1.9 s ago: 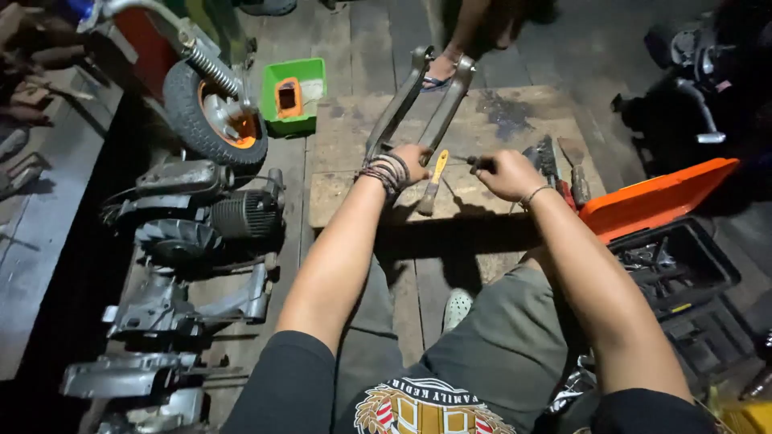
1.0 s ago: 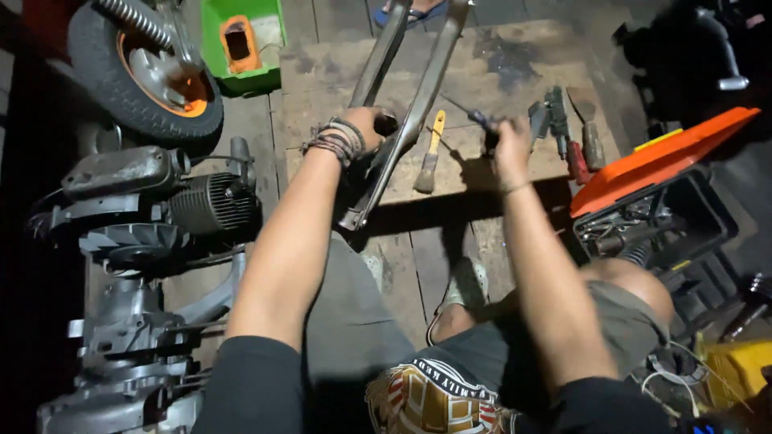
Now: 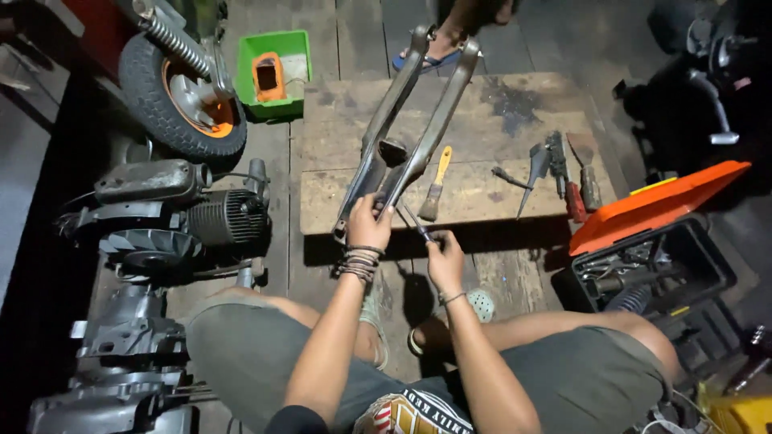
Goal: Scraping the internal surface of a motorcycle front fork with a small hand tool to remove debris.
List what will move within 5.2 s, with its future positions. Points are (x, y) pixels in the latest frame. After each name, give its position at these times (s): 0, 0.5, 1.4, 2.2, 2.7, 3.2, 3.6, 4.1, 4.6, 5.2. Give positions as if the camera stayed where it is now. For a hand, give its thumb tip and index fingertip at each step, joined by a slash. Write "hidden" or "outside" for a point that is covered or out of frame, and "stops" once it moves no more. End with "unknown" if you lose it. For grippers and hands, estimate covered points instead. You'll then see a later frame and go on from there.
dark-handled screwdriver: (421, 229) (420, 247) (402, 232) (395, 240) (393, 240) (392, 241) (390, 242) (379, 242) (381, 232) (379, 218)
left hand: (390, 208)/(382, 196) (381, 215)/(379, 203) (383, 213)/(381, 208) (381, 211)/(380, 207) (382, 212)/(379, 209) (384, 213)/(380, 209) (383, 214)/(380, 210) (370, 210)/(368, 207) (371, 210)/(370, 207) (370, 196)/(367, 192)
right hand: (431, 242)/(433, 234) (422, 250)/(426, 251) (400, 236)/(399, 219) (400, 250)/(396, 229) (396, 251)/(395, 227) (394, 251)/(394, 228) (390, 251)/(391, 227) (375, 252)/(379, 224) (376, 241)/(382, 214) (372, 226)/(381, 200)

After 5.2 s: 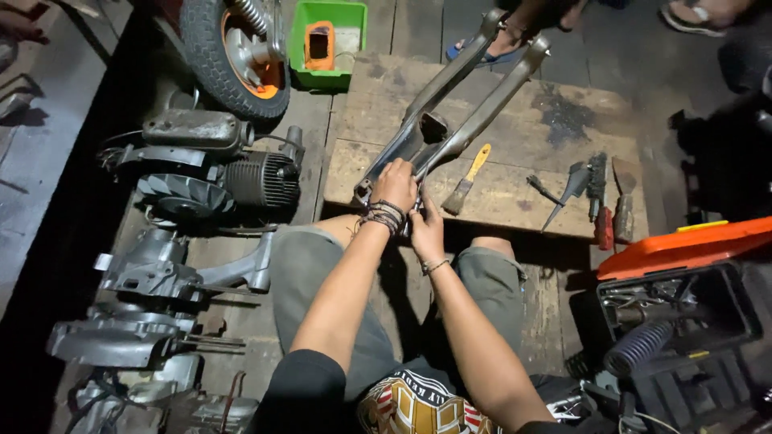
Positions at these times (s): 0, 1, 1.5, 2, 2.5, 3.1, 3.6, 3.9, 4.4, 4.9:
metal motorcycle front fork: (440, 122) (439, 116) (447, 120) (463, 135) stops
dark-handled screwdriver: (419, 203) (415, 202) (425, 196) (461, 221) (462, 215) (462, 215) (458, 223) (451, 243) (460, 217) (458, 221)
left hand: (411, 179)/(410, 174) (411, 177)/(412, 163) (410, 178)/(405, 171) (450, 202)/(444, 203) (449, 209)/(449, 192) (450, 204)/(450, 197) (450, 205)/(451, 195) stops
right hand: (410, 210)/(423, 185) (401, 211)/(413, 185) (423, 207)/(425, 183) (463, 229)/(466, 203) (460, 224)/(464, 201) (455, 221)/(464, 198) (450, 231)/(460, 208) (443, 251)/(453, 225) (453, 223)/(465, 199) (451, 226)/(463, 205)

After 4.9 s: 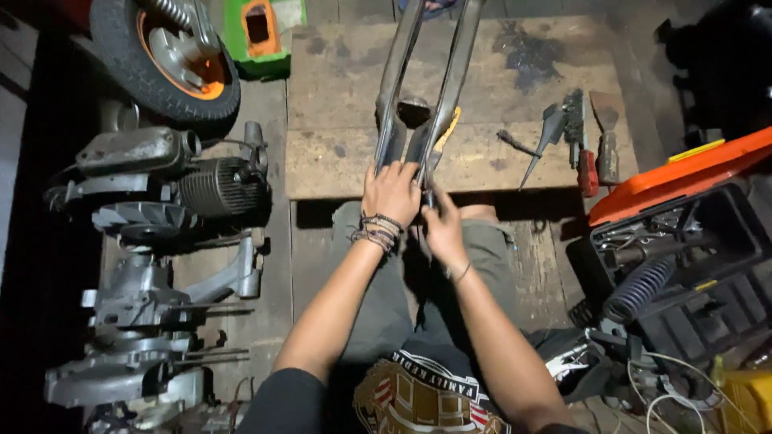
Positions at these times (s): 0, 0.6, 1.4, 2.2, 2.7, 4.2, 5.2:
dark-handled screwdriver: (428, 199) (432, 194) (429, 220) (423, 235) (424, 225) hidden hidden
left hand: (415, 182)/(419, 169) (414, 181)/(408, 159) (412, 188)/(403, 173) (412, 188)/(398, 170) (413, 186)/(400, 165) (415, 185)/(402, 156) (417, 176)/(405, 152)
right hand: (421, 206)/(430, 181) (428, 205)/(432, 177) (429, 241)/(429, 210) (417, 251)/(424, 216) (405, 235)/(424, 199) (434, 172)/(436, 152) (433, 164)/(435, 144)

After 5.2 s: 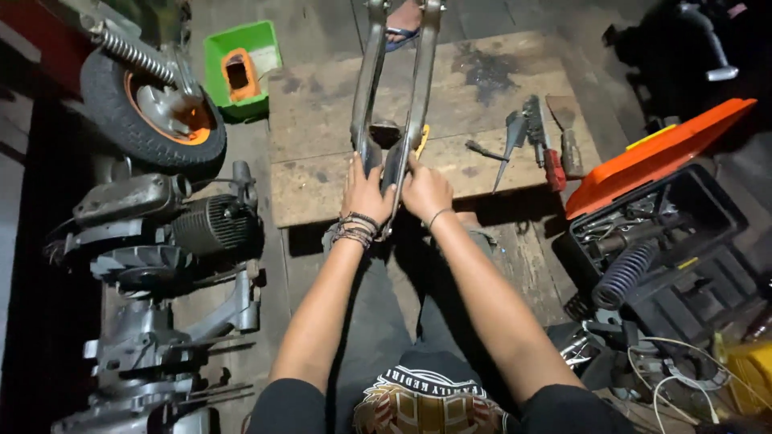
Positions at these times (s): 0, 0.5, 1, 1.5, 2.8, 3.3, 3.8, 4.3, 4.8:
dark-handled screwdriver: hidden hidden (399, 208) (405, 239) (398, 238) hidden hidden hidden hidden
left hand: (394, 188)/(381, 168) (393, 187)/(380, 167) (376, 182)/(375, 164) (386, 217)/(375, 190) (386, 213)/(375, 190) (358, 175)/(352, 159) (355, 182)/(349, 163) (356, 182)/(357, 165) (358, 182)/(360, 165)
right hand: (406, 174)/(406, 156) (400, 182)/(402, 162) (400, 238)/(401, 210) (403, 251)/(402, 220) (400, 249)/(396, 220) (370, 207)/(366, 192) (368, 198)/(365, 182) stops

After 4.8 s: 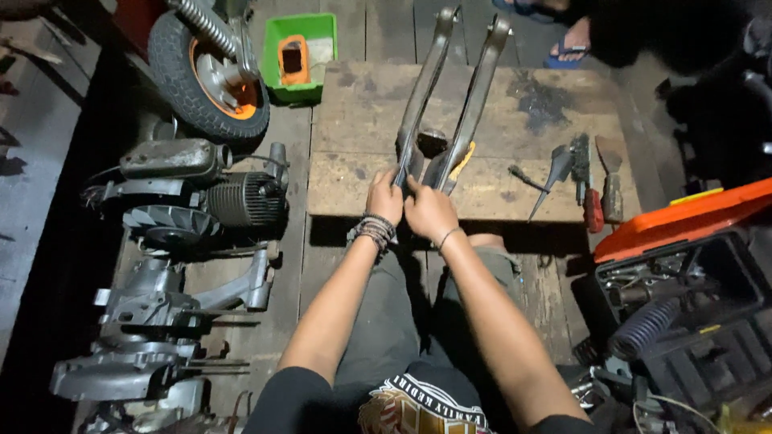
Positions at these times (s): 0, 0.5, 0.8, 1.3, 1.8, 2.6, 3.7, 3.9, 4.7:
dark-handled screwdriver: hidden hidden hidden hidden hidden (400, 236) (440, 216) (439, 211) (419, 186)
left hand: (394, 184)/(398, 168) (396, 186)/(400, 168) (395, 185)/(399, 167) (396, 184)/(397, 167) (393, 185)/(400, 166) (389, 170)/(398, 165) (387, 201)/(378, 187) (383, 206)/(392, 188) (380, 208)/(392, 189)
right hand: (404, 201)/(403, 183) (406, 189)/(407, 167) (409, 189)/(412, 166) (413, 175)/(415, 153) (406, 196)/(405, 179) (406, 242)/(399, 227) (445, 221)/(450, 206) (435, 209)/(443, 195) (413, 197)/(417, 172)

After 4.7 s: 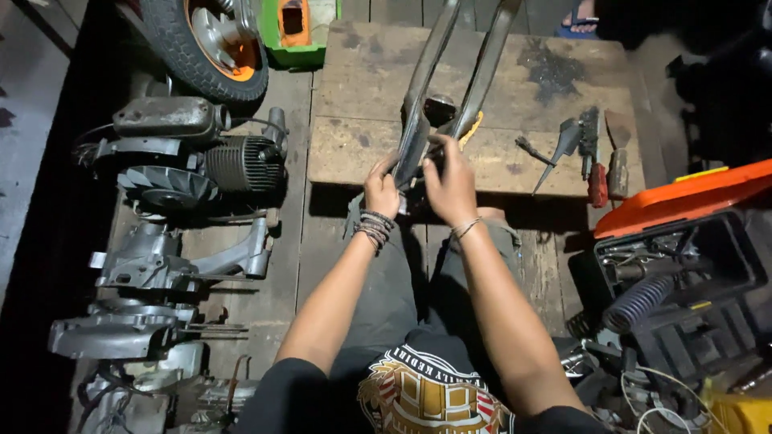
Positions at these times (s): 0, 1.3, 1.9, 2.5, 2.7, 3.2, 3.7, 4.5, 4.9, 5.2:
dark-handled screwdriver: (432, 151) (429, 152) (432, 131) (433, 125) (432, 124) (432, 128) (431, 130) (433, 130) (434, 123) (434, 124)
left hand: (388, 176)/(400, 156) (404, 151)/(406, 135) (407, 140)/(409, 125) stops
right hand: (426, 162)/(431, 136) (426, 169)/(421, 158) (433, 154)/(428, 144) (435, 150)/(430, 139) (432, 153)/(428, 142) (431, 155)/(426, 145) stops

